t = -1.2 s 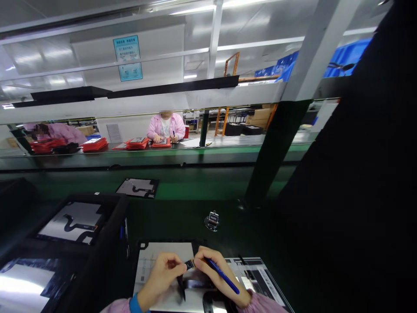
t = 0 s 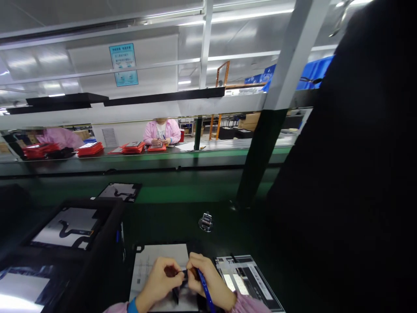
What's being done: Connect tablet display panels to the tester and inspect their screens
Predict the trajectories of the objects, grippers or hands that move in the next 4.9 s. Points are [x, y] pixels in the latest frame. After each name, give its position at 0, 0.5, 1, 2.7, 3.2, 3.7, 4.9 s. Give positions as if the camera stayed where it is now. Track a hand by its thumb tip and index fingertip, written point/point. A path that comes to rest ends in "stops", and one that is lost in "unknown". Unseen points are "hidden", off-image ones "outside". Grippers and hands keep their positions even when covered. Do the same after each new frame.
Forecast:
tablet display panel: [168, 280] [168, 269] [168, 257] hidden hidden [166, 241] [164, 249]
blue pen: [206, 290] [254, 294] [249, 288] stops
orange tester flex cable: [202, 267] [210, 271] stops
right hand: [186, 270]/[190, 277] [236, 266]/[229, 256] [234, 264]/[228, 256] [234, 261]/[230, 256] [233, 264]/[230, 257] [234, 262]/[231, 258] [236, 263]/[232, 260]

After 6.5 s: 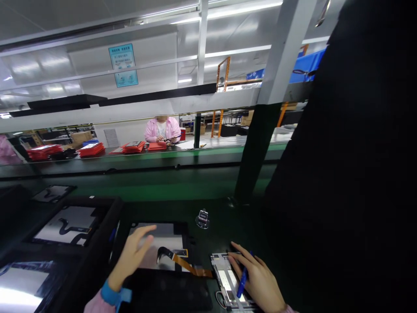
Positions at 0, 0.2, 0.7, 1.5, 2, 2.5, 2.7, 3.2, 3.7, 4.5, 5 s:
tablet display panel: [156, 246] [156, 247] [155, 245] [155, 248] [161, 253] [157, 215] stops
left hand: [149, 236]/[155, 228] [183, 255]/[183, 265] [181, 254]/[176, 267] [146, 274]/[154, 257] [147, 241]/[151, 236] [148, 202]/[151, 206] stops
right hand: [232, 258]/[227, 256] [231, 258]/[227, 257] [232, 258]/[227, 256] [247, 267]/[227, 254] [249, 266]/[227, 253] [247, 266]/[227, 255] [248, 267]/[226, 254] [247, 267]/[227, 255] [247, 266]/[227, 255] [250, 268]/[228, 255] [246, 266]/[227, 255]

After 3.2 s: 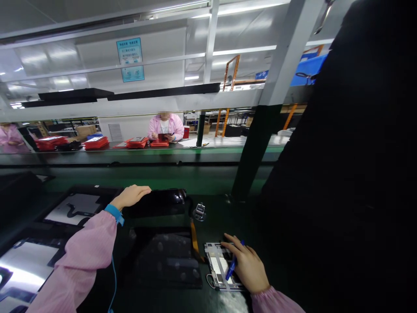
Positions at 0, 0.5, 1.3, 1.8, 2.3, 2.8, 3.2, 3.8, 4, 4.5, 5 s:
tablet display panel: [159, 204] [159, 204] [157, 204] [158, 205] [158, 205] [158, 205] [158, 205] [158, 205] [157, 205] [159, 240] [154, 246]
left hand: [150, 190]/[151, 194] [150, 190]/[151, 193] [150, 191]/[151, 194] [149, 191]/[151, 195] [149, 191]/[151, 195] [149, 191]/[151, 194] [149, 191]/[151, 194] [149, 191]/[151, 194] [149, 192]/[151, 195] [146, 223]/[150, 221] [140, 270]/[144, 260]
right hand: [238, 255]/[220, 244] [238, 255]/[220, 244] [240, 256]/[221, 245] [237, 254]/[221, 245] [237, 254]/[221, 245] [237, 254]/[220, 245] [237, 253]/[220, 245] [236, 253]/[220, 244] [236, 253]/[220, 244] [233, 251]/[219, 243] [232, 249]/[220, 244]

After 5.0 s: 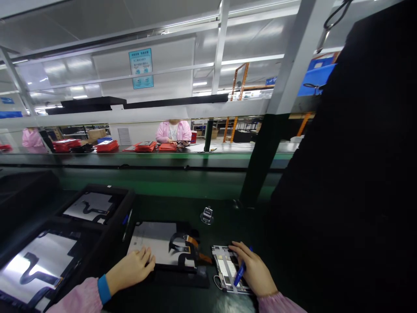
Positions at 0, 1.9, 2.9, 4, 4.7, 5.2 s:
blue pen: [240, 273] [192, 251] [193, 263] [190, 260] [200, 254] [200, 256]
orange tester flex cable: [200, 254] [185, 252] [189, 254] [186, 252] [194, 249] [194, 250]
left hand: [149, 266]/[153, 258] [179, 248]/[181, 246] [182, 246]/[184, 253] [181, 246]/[184, 253] [183, 243]/[183, 248] [184, 245]/[182, 247]
right hand: [240, 253]/[228, 247] [193, 249]/[188, 248] [192, 252]/[193, 254] [192, 250]/[191, 252] [198, 248]/[201, 249] [194, 248]/[200, 250]

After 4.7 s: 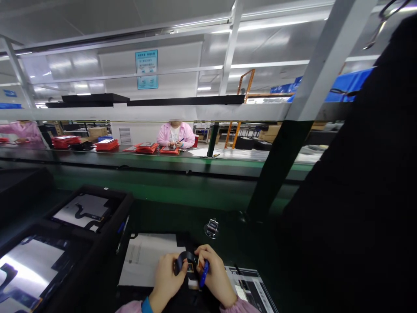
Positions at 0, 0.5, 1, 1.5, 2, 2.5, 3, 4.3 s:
blue pen: [204, 275] [204, 277] [199, 270] [220, 265] [208, 282] [202, 281] [217, 270] [215, 274]
orange tester flex cable: [197, 270] [198, 271] [193, 268] [198, 270] [198, 261] [198, 259] [198, 256] [195, 261]
left hand: [185, 260]/[184, 265] [185, 262]/[183, 264] [187, 270]/[186, 262] [189, 252]/[182, 265] [190, 254]/[190, 266] [190, 252]/[189, 273] [187, 250]/[186, 269] [188, 254]/[187, 274]
right hand: [202, 267]/[206, 270] [197, 266]/[205, 270] [196, 265]/[201, 266] [201, 241]/[197, 241] [193, 257]/[193, 266] [193, 255]/[189, 255] [193, 250]/[196, 247] [190, 253]/[197, 256]

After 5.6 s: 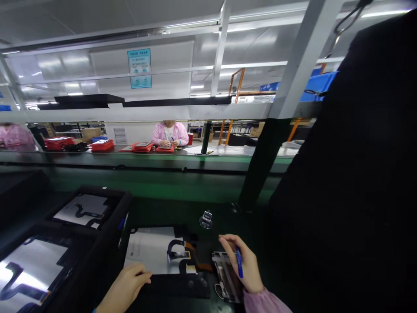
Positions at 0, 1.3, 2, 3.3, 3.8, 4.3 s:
tablet display panel: [158, 251] [167, 223] [166, 224] [165, 221] [164, 215] [168, 221]
blue pen: [239, 263] [238, 276] [239, 272] [193, 239] [200, 239] [217, 246]
left hand: [147, 275]/[154, 278] [154, 198]/[158, 201] [155, 197]/[157, 201] [145, 200]/[143, 188] [144, 211]/[134, 194] [148, 218]/[137, 199]
right hand: [221, 239]/[221, 239] [227, 254]/[225, 253] [226, 253]/[227, 254] [194, 224]/[195, 206] [191, 225]/[199, 205] [199, 222]/[204, 207]

